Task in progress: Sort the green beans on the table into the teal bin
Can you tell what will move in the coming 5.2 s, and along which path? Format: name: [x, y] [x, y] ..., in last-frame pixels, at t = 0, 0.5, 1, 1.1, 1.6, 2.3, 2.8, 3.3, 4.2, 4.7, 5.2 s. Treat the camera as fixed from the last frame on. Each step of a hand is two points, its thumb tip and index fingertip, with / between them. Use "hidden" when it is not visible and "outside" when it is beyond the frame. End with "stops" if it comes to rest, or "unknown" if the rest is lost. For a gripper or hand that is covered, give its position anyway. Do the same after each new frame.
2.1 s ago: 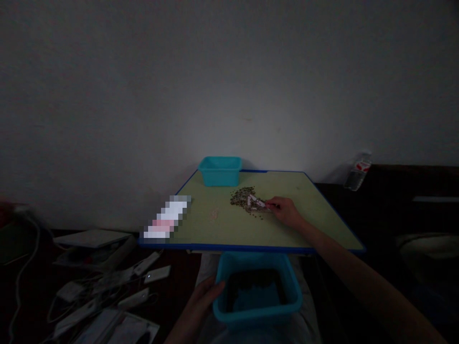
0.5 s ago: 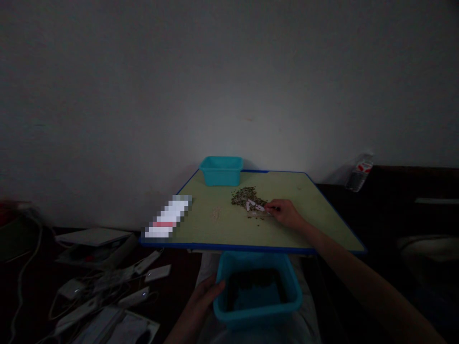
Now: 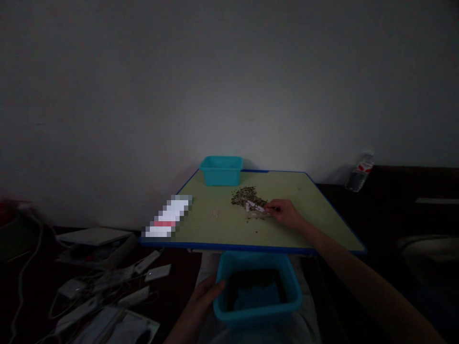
small white and red scraper: [256, 207] [257, 208] [257, 209] [257, 209] [257, 211] [270, 205] [283, 220] [283, 217] [268, 216] [255, 232] [270, 218]
left hand: [228, 278]/[231, 275] [228, 278]/[232, 275] [228, 278]/[230, 276] [228, 278]/[229, 277] [228, 277]/[230, 276] [225, 279]/[230, 274] [226, 279]/[230, 275] [227, 279]/[230, 274] [224, 276]/[230, 271] [227, 277]/[236, 266] [227, 275]/[235, 265]
right hand: [267, 210]/[263, 211] [267, 210]/[264, 212] [268, 210]/[264, 212] [268, 210]/[264, 212] [268, 211]/[265, 214] [281, 208]/[277, 210] [296, 224]/[290, 225] [297, 223]/[291, 224] [280, 222]/[275, 223] [269, 236]/[264, 241] [281, 225]/[276, 226]

